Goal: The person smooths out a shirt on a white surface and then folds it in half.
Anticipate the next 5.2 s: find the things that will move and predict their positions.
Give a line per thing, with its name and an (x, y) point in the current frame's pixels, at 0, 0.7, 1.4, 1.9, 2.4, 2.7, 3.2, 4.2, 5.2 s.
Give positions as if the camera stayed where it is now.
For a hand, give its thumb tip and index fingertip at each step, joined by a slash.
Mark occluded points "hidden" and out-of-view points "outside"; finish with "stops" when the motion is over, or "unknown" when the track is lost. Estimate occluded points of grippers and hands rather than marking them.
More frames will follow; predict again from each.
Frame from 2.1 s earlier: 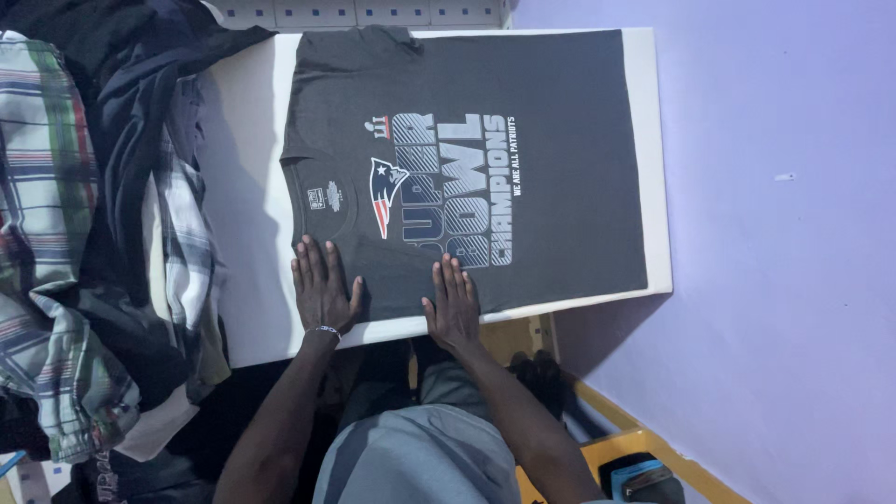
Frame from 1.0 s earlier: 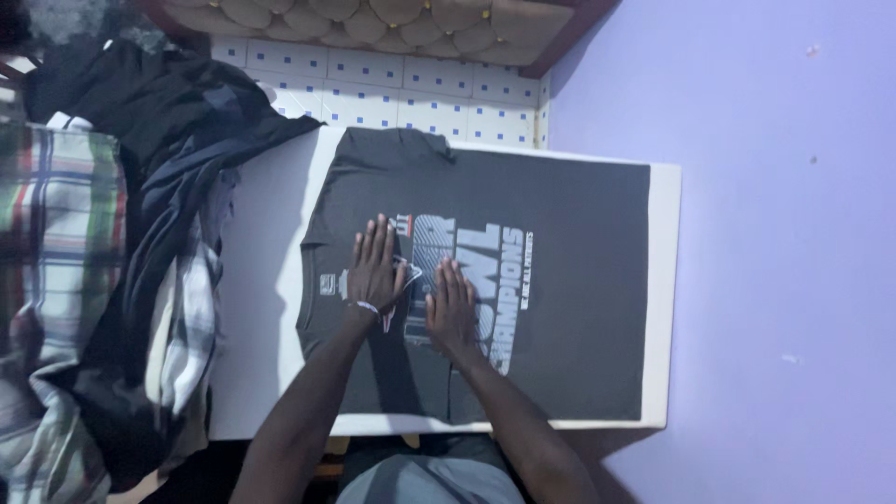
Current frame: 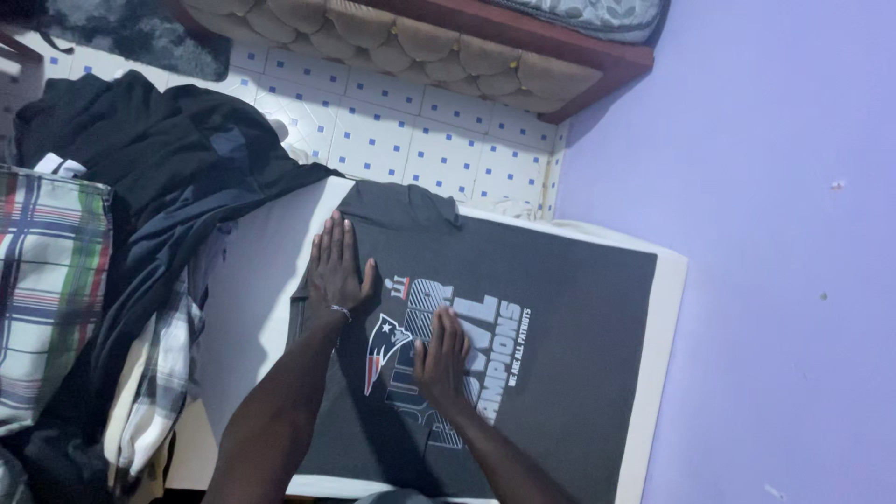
dark grey Patriots Super Bowl T-shirt: (465, 357) (470, 370) (466, 372) (471, 377) (471, 375) (469, 368) (472, 369) (467, 373) (465, 375)
left hand: (370, 260)/(342, 220) (371, 263)/(341, 222) (365, 262)/(337, 222) (365, 265)/(336, 224) (351, 271)/(335, 232) (344, 248)/(348, 240) (354, 224)/(351, 237) (345, 226)/(344, 234) (346, 228)/(346, 235)
right hand: (418, 341)/(440, 308) (416, 191)/(431, 194) (418, 185)/(416, 182) (415, 179)/(420, 169) (408, 324)/(408, 315) (367, 312)/(378, 307) (393, 306)/(396, 308) (383, 320)/(387, 323) (459, 240)/(471, 249)

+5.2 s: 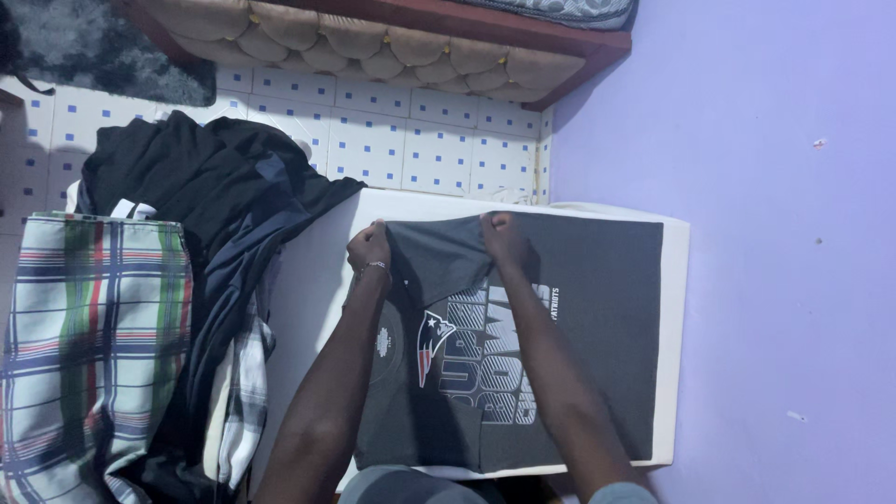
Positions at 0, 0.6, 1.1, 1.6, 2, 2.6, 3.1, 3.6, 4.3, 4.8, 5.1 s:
left hand: (379, 222)/(378, 229) (382, 228)/(377, 231) (381, 221)/(384, 238) (383, 230)/(373, 233) (391, 238)/(383, 248) (407, 274)/(394, 277) (421, 311)/(387, 295) (419, 317)/(402, 297) (405, 260)/(381, 223) (435, 268)/(426, 231) (426, 269)/(405, 228)
right hand: (486, 219)/(497, 226) (487, 214)/(497, 234) (490, 214)/(488, 225) (487, 214)/(489, 222) (488, 226)/(492, 220) (485, 241)/(493, 224) (472, 269)/(490, 224) (485, 280)/(498, 237) (454, 263)/(474, 226) (440, 264)/(444, 230) (456, 263)/(469, 226)

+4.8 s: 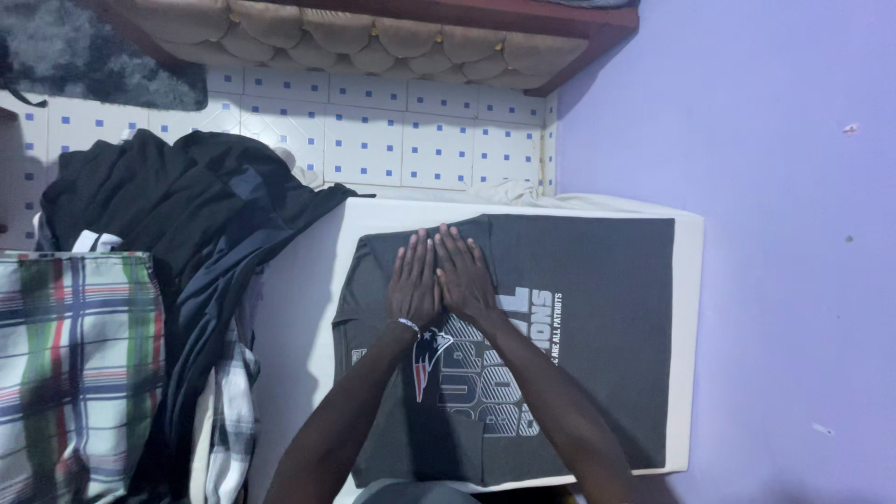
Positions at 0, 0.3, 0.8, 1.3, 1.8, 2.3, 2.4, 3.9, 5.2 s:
left hand: (434, 274)/(422, 237) (424, 277)/(400, 235) (448, 296)/(436, 254) (451, 337)/(453, 294) (428, 275)/(414, 237) (398, 283)/(371, 243) (405, 299)/(382, 259) (402, 492)/(367, 464) outside
right hand: (439, 270)/(441, 234) (456, 268)/(468, 229) (456, 270)/(463, 235) (455, 261)/(456, 223) (438, 285)/(445, 243) (467, 296)/(483, 258) (467, 305)/(486, 269) (461, 503)/(461, 462) outside

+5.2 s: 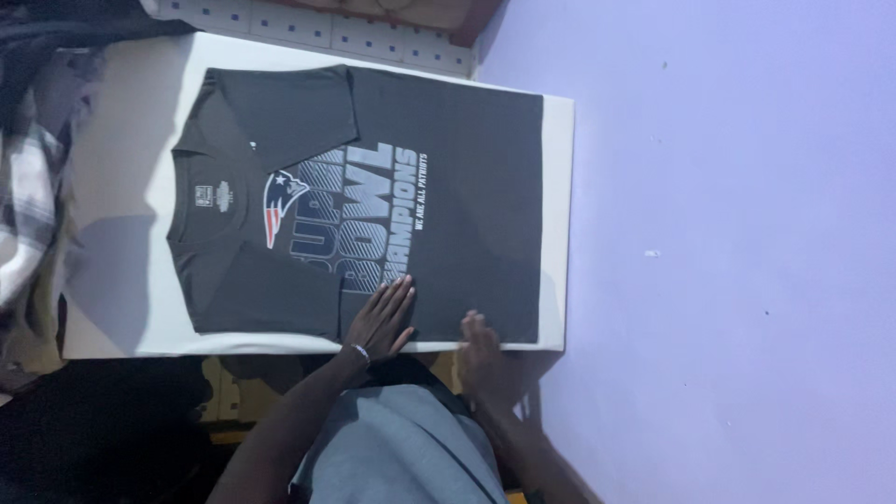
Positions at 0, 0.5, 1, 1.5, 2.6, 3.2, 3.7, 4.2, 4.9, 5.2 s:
dark grey Patriots Super Bowl T-shirt: (364, 214) (356, 219) (348, 208) (346, 197) stops
left hand: (411, 328)/(408, 286) (448, 300)/(447, 259) (466, 318)/(470, 276) (476, 359)/(496, 337) (404, 181)/(389, 146) (402, 181)/(393, 141) (403, 179)/(393, 140) (411, 179)/(402, 141) stops
right hand: (461, 348)/(468, 323) (531, 330)/(551, 329) (531, 334)/(549, 333) (500, 290)/(511, 273) (500, 249)/(520, 226) (430, 124)/(443, 91) (496, 80)/(520, 57) (365, 97)/(363, 58) (359, 78)/(360, 40) (373, 84)/(377, 49)

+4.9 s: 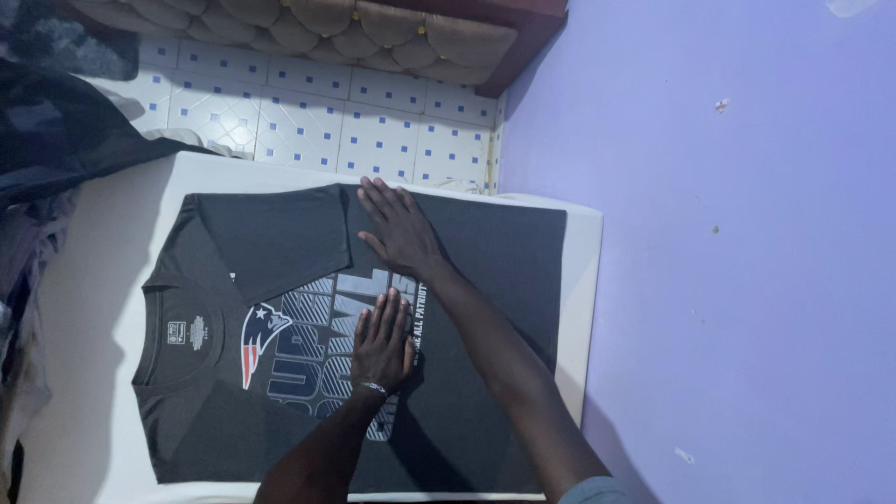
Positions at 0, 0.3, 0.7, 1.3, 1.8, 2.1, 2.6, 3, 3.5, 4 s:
left hand: (411, 342)/(403, 300) (410, 342)/(401, 300) (409, 342)/(402, 301) (408, 341)/(400, 299) (409, 345)/(402, 303) (405, 346)/(397, 303) (407, 351)/(398, 309) (405, 357)/(392, 316) (413, 458)/(409, 413) outside/(418, 470)
right hand: (358, 236)/(362, 190) (373, 245)/(381, 202) (404, 222)/(422, 180) (513, 230)/(543, 202) (481, 282)/(508, 250) (525, 298)/(557, 276) (493, 375)/(523, 347) (503, 404)/(534, 380) (458, 459)/(486, 429) (497, 496)/(527, 469)

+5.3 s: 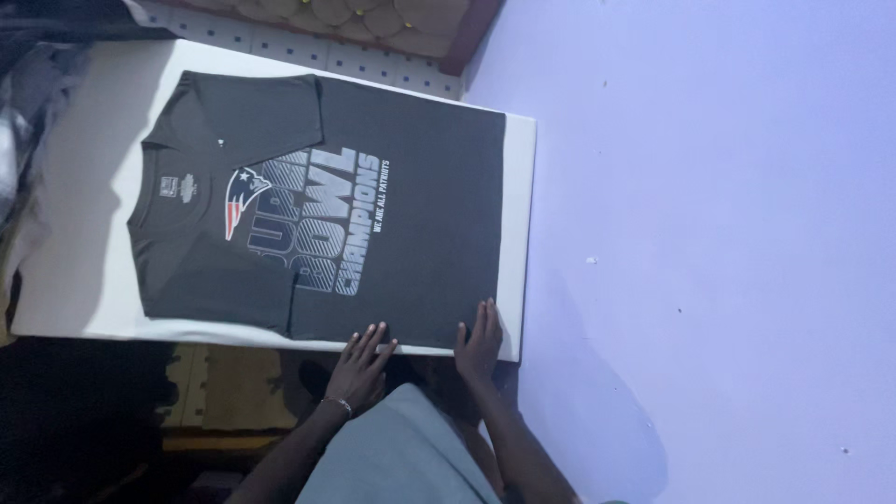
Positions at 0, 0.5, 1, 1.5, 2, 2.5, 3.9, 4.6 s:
dark grey Patriots Super Bowl T-shirt: (323, 214) (313, 213) (313, 210) (315, 213) (316, 215) (319, 213) (314, 205) (314, 185)
left hand: (385, 377)/(395, 337) (416, 313)/(420, 300) (426, 314)/(431, 302) (449, 338)/(461, 312) (467, 306)/(478, 288) (469, 288)/(482, 283) (456, 262)/(474, 256) (304, 257)/(325, 247)
right hand: (462, 325)/(485, 302) (478, 330)/(493, 322) (477, 336)/(477, 339) (483, 341)/(487, 340) (470, 306)/(469, 308) (484, 197)/(498, 214) (467, 65)/(463, 70) outside/(422, 3)

